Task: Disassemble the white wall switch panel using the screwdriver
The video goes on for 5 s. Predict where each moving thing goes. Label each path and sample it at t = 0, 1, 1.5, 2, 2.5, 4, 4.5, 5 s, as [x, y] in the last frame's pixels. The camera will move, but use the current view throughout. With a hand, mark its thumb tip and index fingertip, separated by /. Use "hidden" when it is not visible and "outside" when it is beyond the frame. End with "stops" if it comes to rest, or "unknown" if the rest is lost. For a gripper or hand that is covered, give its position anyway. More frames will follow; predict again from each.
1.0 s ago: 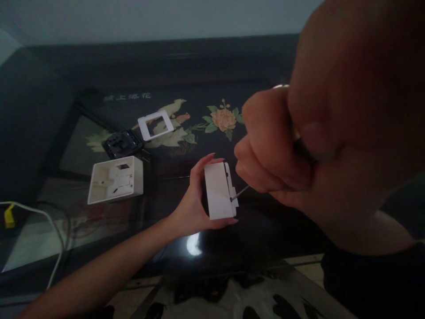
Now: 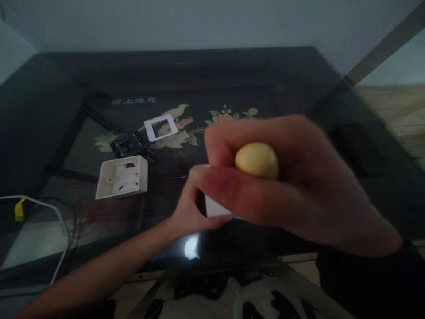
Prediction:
yellow and black screwdriver: hidden [353, 159] [264, 178] [264, 183] [264, 183] [286, 165] [287, 173] [286, 183]
wall switch body in white box: [215, 205] [212, 185] [203, 180] [211, 185] [217, 187] [215, 185] stops
white square switch frame: hidden [339, 208] [339, 208] [338, 199] [279, 159] [260, 145] stops
white rocker cover: hidden [222, 182] [207, 171] [216, 183] [222, 185] [218, 184] stops
white rocker cover: hidden [215, 171] [196, 177] [205, 178] [207, 187] [204, 187] stops
left hand: [231, 215]/[217, 174] [219, 194]/[207, 159] [204, 193]/[194, 166] [212, 206]/[206, 165] [222, 204]/[228, 173] [219, 206]/[219, 163] stops

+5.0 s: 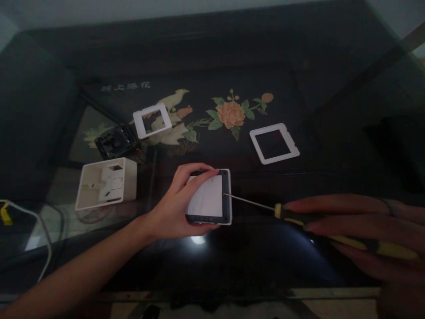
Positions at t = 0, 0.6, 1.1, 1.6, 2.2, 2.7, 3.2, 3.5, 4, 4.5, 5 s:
yellow and black screwdriver: [319, 225] [297, 209] [274, 198] [278, 201] [273, 205] [274, 202] [275, 209] [271, 201] [268, 202] [309, 177] [318, 177]
wall switch body in white box: [209, 197] [211, 202] [211, 201] [211, 199] [211, 198] [212, 198] [212, 195] [211, 197] [212, 200] [221, 212] [221, 212]
white rocker cover: [214, 196] [216, 201] [218, 201] [218, 198] [216, 196] [217, 196] [216, 193] [216, 195] [218, 197] [230, 168] [235, 149]
white rocker cover: [196, 200] [197, 204] [196, 205] [197, 206] [196, 205] [196, 205] [196, 204] [196, 206] [197, 207] [212, 223] [212, 223]
left hand: [216, 222]/[221, 173] [219, 231]/[223, 176] [222, 234]/[224, 179] [222, 220]/[223, 178] [221, 216]/[223, 177] [220, 216]/[223, 177] [220, 212]/[220, 175] [221, 214]/[223, 175] [222, 216]/[225, 177] [236, 183]/[230, 154] [231, 161]/[233, 130]
right hand: [351, 237]/[352, 222] [307, 218]/[289, 204] [284, 202]/[270, 191] [288, 205]/[272, 195] [277, 208]/[267, 199] [282, 205]/[270, 196] [296, 215]/[269, 209] [274, 205]/[264, 198] [272, 205]/[261, 199] [309, 187]/[296, 173] [317, 183]/[320, 168]

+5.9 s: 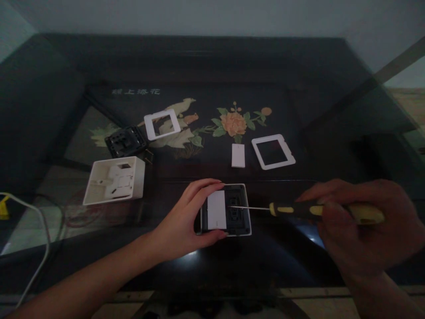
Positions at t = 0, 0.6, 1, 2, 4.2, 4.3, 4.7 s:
yellow and black screwdriver: [305, 210] [298, 206] [293, 200] [295, 192] [313, 224] [308, 213] [282, 165]
wall switch body in white box: [225, 210] [226, 210] [226, 209] [230, 211] [228, 213] [226, 212] [231, 199]
white rocker cover: [216, 210] [217, 209] [217, 208] [213, 200] [224, 152] stops
left hand: [222, 231]/[225, 188] [223, 230]/[225, 190] [222, 229]/[225, 190] [224, 223]/[220, 178] [231, 257]/[231, 184] [227, 256]/[230, 184] [227, 225]/[229, 173]
right hand: [309, 203]/[325, 204] [310, 193]/[314, 197] [304, 186]/[306, 192] [307, 172]/[304, 182] [278, 219]/[277, 200] unknown

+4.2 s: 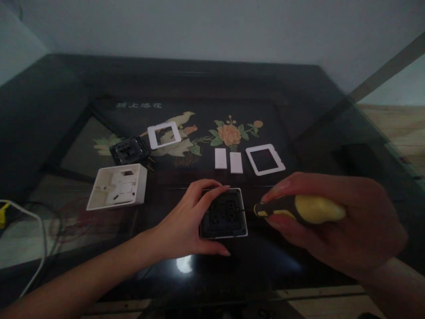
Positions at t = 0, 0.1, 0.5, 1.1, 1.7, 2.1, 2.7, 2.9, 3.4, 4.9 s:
yellow and black screwdriver: [289, 209] [284, 200] [263, 164] [269, 165] [273, 169] [270, 161] [273, 171] [270, 171] [274, 174] [271, 170]
wall switch body in white box: [224, 214] [223, 214] [227, 202] stops
left hand: [228, 257]/[227, 188] [224, 257]/[226, 187] [224, 228]/[225, 178] stops

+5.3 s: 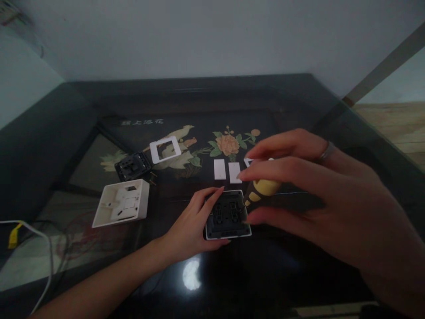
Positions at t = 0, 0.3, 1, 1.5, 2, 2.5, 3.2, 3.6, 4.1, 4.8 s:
yellow and black screwdriver: [260, 190] [262, 184] [261, 189] [261, 180] [264, 179] [264, 180] [262, 193] [264, 193] [264, 190] [265, 187]
right hand: [250, 201]/[239, 183] [265, 192]/[234, 172] [251, 190]/[241, 179] [254, 185]/[237, 169] [259, 182]/[238, 165] [269, 182]/[240, 165] [252, 210]/[247, 184] [258, 206]/[243, 178] [260, 199]/[242, 181] [261, 187]/[239, 169]

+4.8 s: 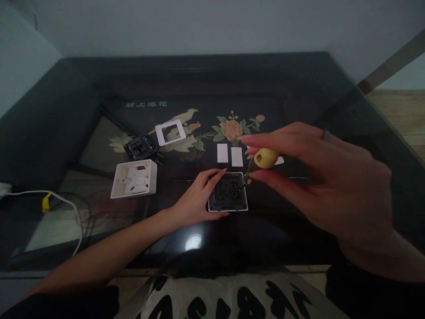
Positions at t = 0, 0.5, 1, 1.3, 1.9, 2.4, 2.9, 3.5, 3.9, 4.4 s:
yellow and black screwdriver: [260, 163] [261, 161] [261, 167] [262, 162] [258, 165] [261, 167] [254, 165] [228, 180] [183, 148] [197, 149]
wall switch body in white box: [228, 192] [227, 192] [227, 192] [227, 192] [227, 192] [227, 192] [227, 194] [233, 206] [227, 194] [229, 192]
left hand: [226, 214]/[228, 170] [227, 215]/[227, 170] [227, 215]/[227, 170] [227, 215]/[227, 170] [226, 215]/[227, 170] [227, 215]/[227, 171] [228, 220]/[227, 171] [241, 194]/[255, 162] [195, 155]/[201, 128] [203, 155]/[213, 131]
right hand: [258, 164]/[239, 147] [262, 165]/[237, 146] [258, 177]/[238, 159] [261, 166]/[241, 148] [253, 173]/[239, 153] [251, 177]/[240, 156] [252, 177]/[235, 156] [228, 199]/[215, 175] [229, 217]/[220, 176] [234, 208]/[224, 177]

